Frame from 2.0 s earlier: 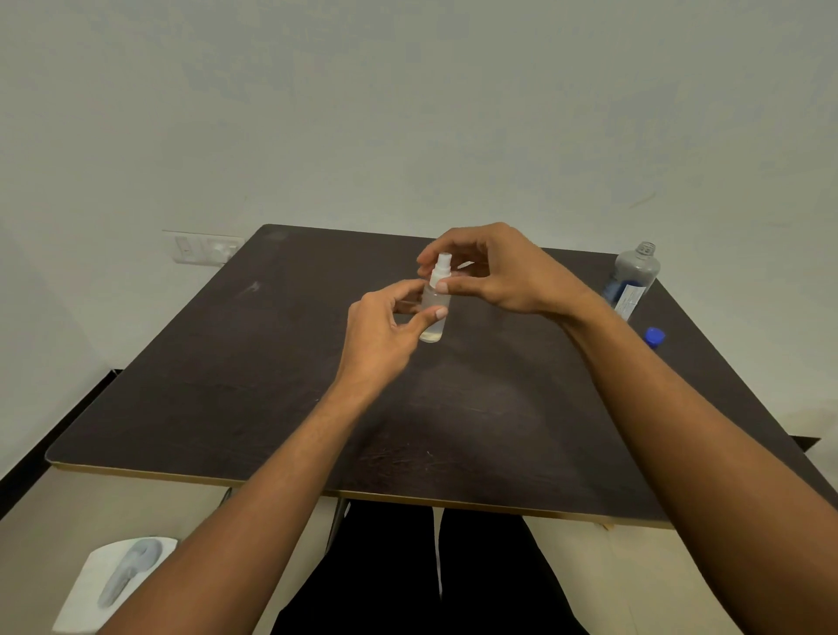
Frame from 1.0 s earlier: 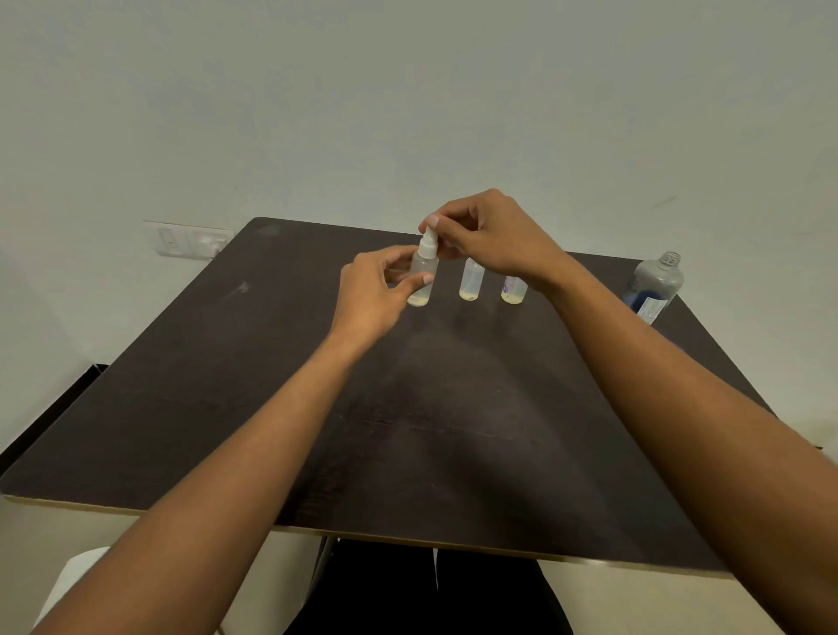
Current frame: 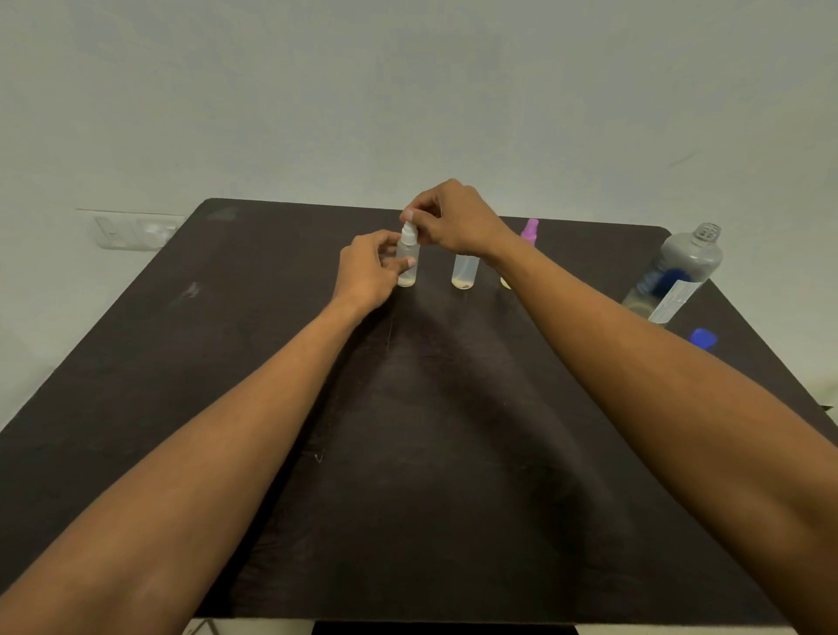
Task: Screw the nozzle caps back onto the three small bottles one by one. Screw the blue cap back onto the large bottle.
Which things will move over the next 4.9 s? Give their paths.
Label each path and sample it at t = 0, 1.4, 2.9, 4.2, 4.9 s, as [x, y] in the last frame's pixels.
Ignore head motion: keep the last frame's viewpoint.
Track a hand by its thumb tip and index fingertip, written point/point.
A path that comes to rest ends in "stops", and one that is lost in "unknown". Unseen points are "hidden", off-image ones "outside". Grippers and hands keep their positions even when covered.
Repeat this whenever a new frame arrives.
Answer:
large clear bottle with label: [672, 276] [672, 276] [678, 282] [560, 291] [515, 324]
blue bottle cap: [702, 340] [702, 340] [702, 340] [627, 297] [600, 254]
left hand: [412, 262]/[403, 241] [505, 280]/[481, 211] [719, 305]/[657, 247] [594, 325]/[543, 262] [550, 369]/[488, 291]
right hand: [408, 214]/[407, 224] [595, 211]/[575, 186] [695, 338]/[709, 302] [635, 306]/[624, 277] [604, 279]/[621, 229]

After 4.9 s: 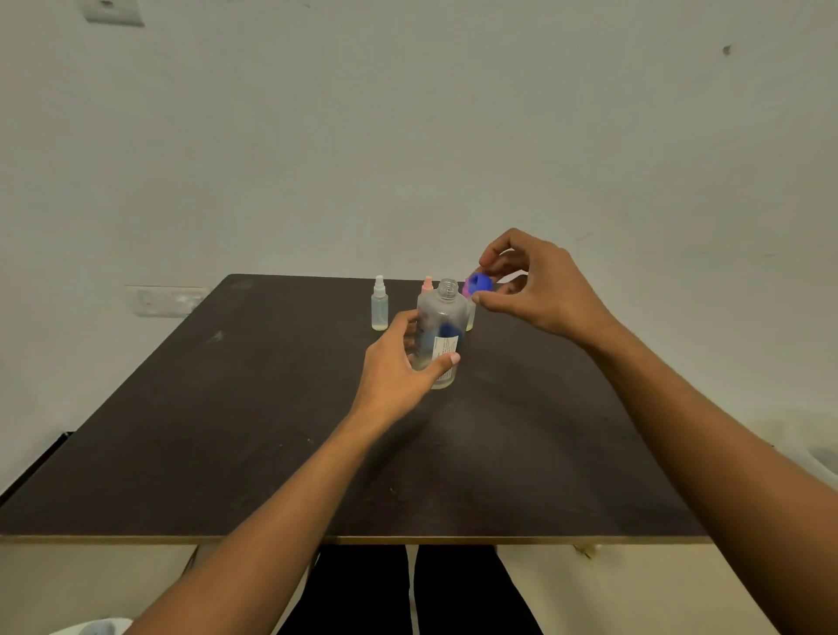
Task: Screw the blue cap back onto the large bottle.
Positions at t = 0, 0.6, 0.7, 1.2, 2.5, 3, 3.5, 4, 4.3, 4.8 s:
large clear bottle with label: [443, 335] [441, 343] [441, 344] [448, 339] [442, 335] [438, 331] [437, 323] [444, 322] [459, 321] [539, 302]
blue bottle cap: [479, 284] [456, 291] [455, 291] [457, 285] [453, 279] [448, 271] [447, 262] [450, 263] [464, 266] [542, 259]
left hand: [459, 356]/[422, 313] [457, 364]/[421, 319] [458, 363]/[421, 318] [468, 356]/[427, 312] [459, 350]/[421, 308] [457, 345]/[417, 303] [456, 338]/[416, 298] [459, 338]/[426, 298] [472, 339]/[442, 298] [548, 317]/[524, 288]
right hand: [478, 296]/[483, 268] [463, 297]/[445, 285] [462, 294]/[442, 284] [428, 285]/[447, 272] [431, 278]/[438, 265] [437, 276]/[439, 268] [431, 235]/[447, 239] [438, 331]/[455, 288] [452, 330]/[468, 287] [533, 308]/[547, 277]

